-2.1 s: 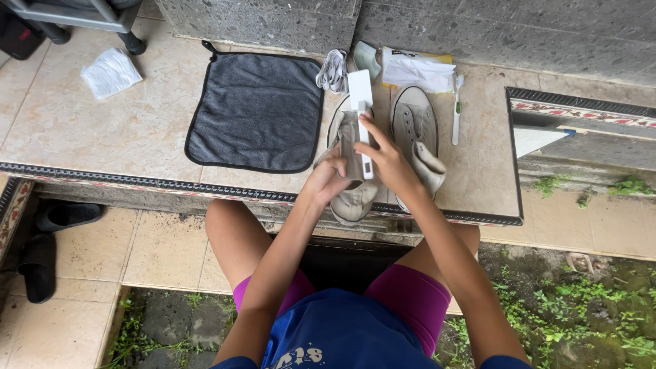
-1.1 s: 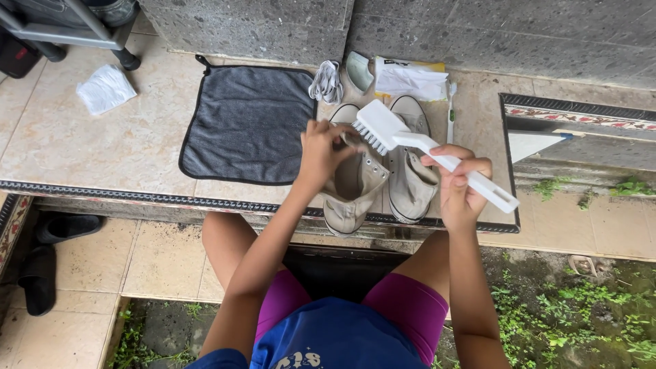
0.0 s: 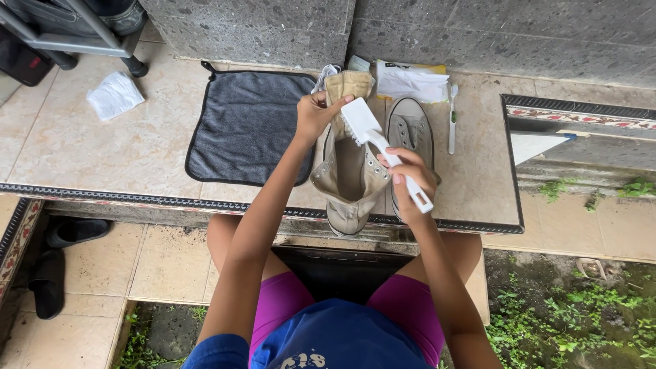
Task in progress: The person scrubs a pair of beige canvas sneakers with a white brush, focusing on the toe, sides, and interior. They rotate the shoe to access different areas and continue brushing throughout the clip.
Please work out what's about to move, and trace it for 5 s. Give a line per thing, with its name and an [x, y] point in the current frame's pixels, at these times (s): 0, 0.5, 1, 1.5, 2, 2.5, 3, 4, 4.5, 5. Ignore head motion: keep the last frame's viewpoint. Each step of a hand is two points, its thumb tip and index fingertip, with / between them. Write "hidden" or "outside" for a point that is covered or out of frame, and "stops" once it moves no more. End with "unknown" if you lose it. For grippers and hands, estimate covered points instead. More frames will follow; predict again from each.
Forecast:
white scrubbing brush: [381, 147] [380, 151] [373, 145] [373, 134] [364, 99] [370, 137] [376, 165] [372, 122] [381, 161] [405, 109]
left hand: [346, 100]/[338, 103] [341, 92]/[345, 101] [338, 92]/[347, 97] [338, 90]/[349, 97] [332, 83]/[340, 91] [333, 84]/[343, 91] [330, 85]/[345, 90] [337, 91]/[348, 102] [341, 92]/[350, 102] [361, 136]/[347, 117]
right hand: [396, 175]/[390, 175] [391, 182]/[388, 177] [388, 196]/[385, 177] [395, 177]/[395, 158] [380, 134]/[377, 116] [388, 183]/[385, 164] [395, 207]/[389, 188] [391, 161]/[387, 142] [401, 204]/[394, 185] [421, 156]/[405, 171]

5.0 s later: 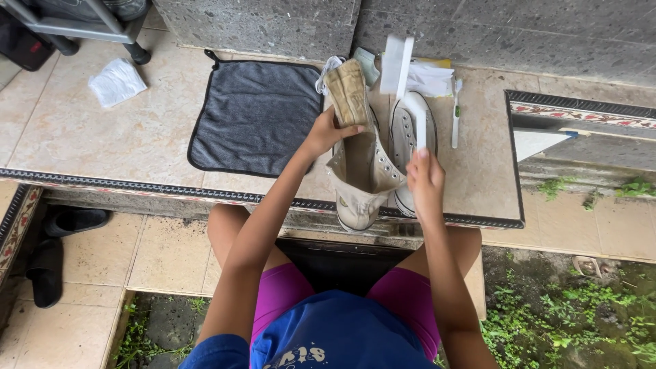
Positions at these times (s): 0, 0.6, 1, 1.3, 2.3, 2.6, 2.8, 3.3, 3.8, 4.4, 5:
white scrubbing brush: [412, 101] [379, 64] [380, 63] [386, 64] [372, 106] [376, 95] [371, 97] [373, 97] [377, 97] [373, 94] [379, 98]
left hand: [366, 129]/[352, 109] [356, 126]/[348, 114] [355, 125]/[345, 120] [354, 125]/[339, 127] [356, 167]/[366, 163] [350, 170]/[363, 168] [351, 176]/[367, 170] [360, 164]/[353, 167] [350, 145]/[349, 139] [348, 154]/[350, 152] [363, 195]/[371, 151]
right hand: [426, 149]/[410, 164] [360, 118]/[372, 103] [361, 116]/[375, 116] [361, 118]/[374, 119] [375, 149]/[385, 150] [380, 148]/[391, 145] [380, 146]/[390, 143] [383, 146]/[392, 143] stops

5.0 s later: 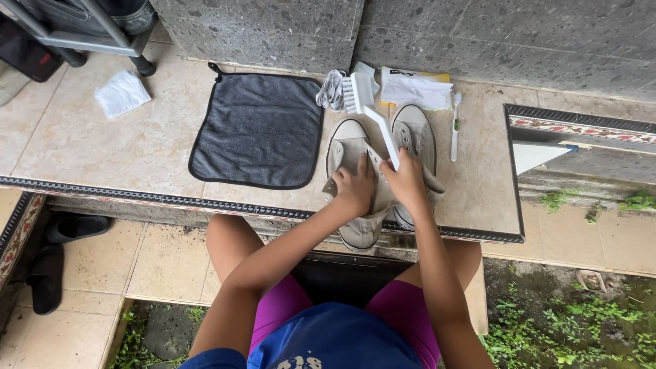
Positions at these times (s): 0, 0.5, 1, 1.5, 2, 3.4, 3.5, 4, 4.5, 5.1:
white scrubbing brush: [375, 116] [376, 118] [377, 118] [373, 119] [375, 120] [372, 123] [373, 123] [377, 121] [383, 89] [400, 88]
left hand: [360, 210]/[368, 166] [355, 194]/[366, 173] [365, 195]/[363, 184] [358, 188]/[356, 184] [359, 187]/[356, 179] [356, 215]/[366, 187] [358, 216]/[366, 184] [354, 176]/[366, 170] [362, 143]/[377, 126] [342, 133]/[338, 142]
right hand: [382, 165]/[390, 164] [386, 165]/[392, 166] [387, 163]/[395, 164] [386, 163]/[394, 163] [387, 164]/[395, 164] [384, 163]/[392, 164] [385, 165]/[393, 165] [378, 172]/[388, 167] [369, 151]/[387, 146] [370, 156]/[388, 150]

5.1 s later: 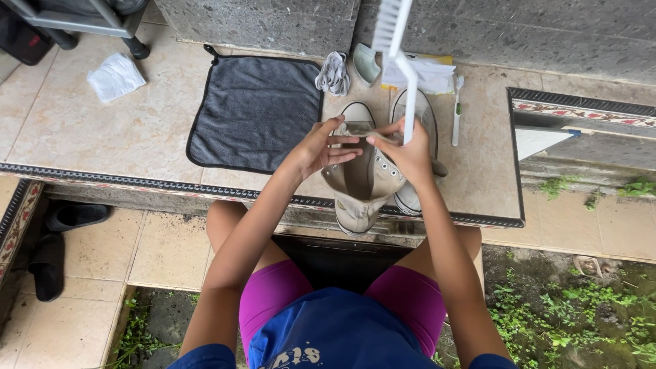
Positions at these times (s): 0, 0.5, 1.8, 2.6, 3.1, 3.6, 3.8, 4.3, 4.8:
white scrubbing brush: [404, 68] [375, 109] [379, 132] [368, 119] [373, 138] [374, 134] [367, 116] [373, 136] [368, 109]
left hand: [344, 114]/[340, 124] [358, 154]/[347, 135] [351, 158]/[329, 118] [353, 163]/[331, 116] [349, 163]/[321, 118] [347, 160]/[327, 115] [347, 157]/[327, 114] stops
right hand: [372, 138]/[391, 132] [376, 177]/[385, 156] [397, 158]/[394, 139] [376, 141]/[380, 126] [391, 160]/[394, 146] [387, 155]/[391, 141] [377, 143]/[381, 123] [387, 162]/[385, 141] [374, 137]/[378, 117]

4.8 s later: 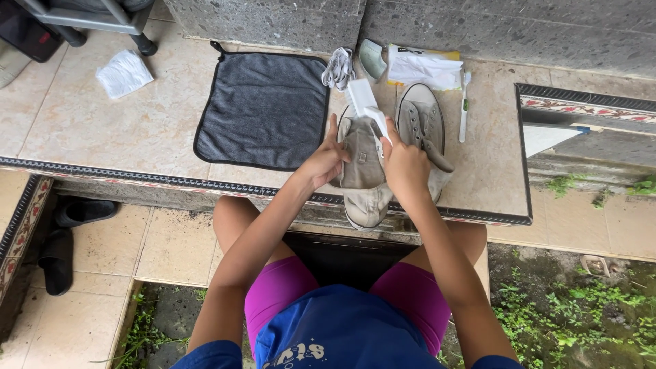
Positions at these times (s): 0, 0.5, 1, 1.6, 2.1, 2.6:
white scrubbing brush: [374, 114] [377, 141] [378, 135] [385, 133] [378, 127] [373, 125]
right hand: [381, 142]/[385, 121] [392, 170]/[390, 147] [394, 165]/[393, 147] [398, 164]/[395, 141] [388, 160]/[388, 135] [384, 158]/[382, 132]

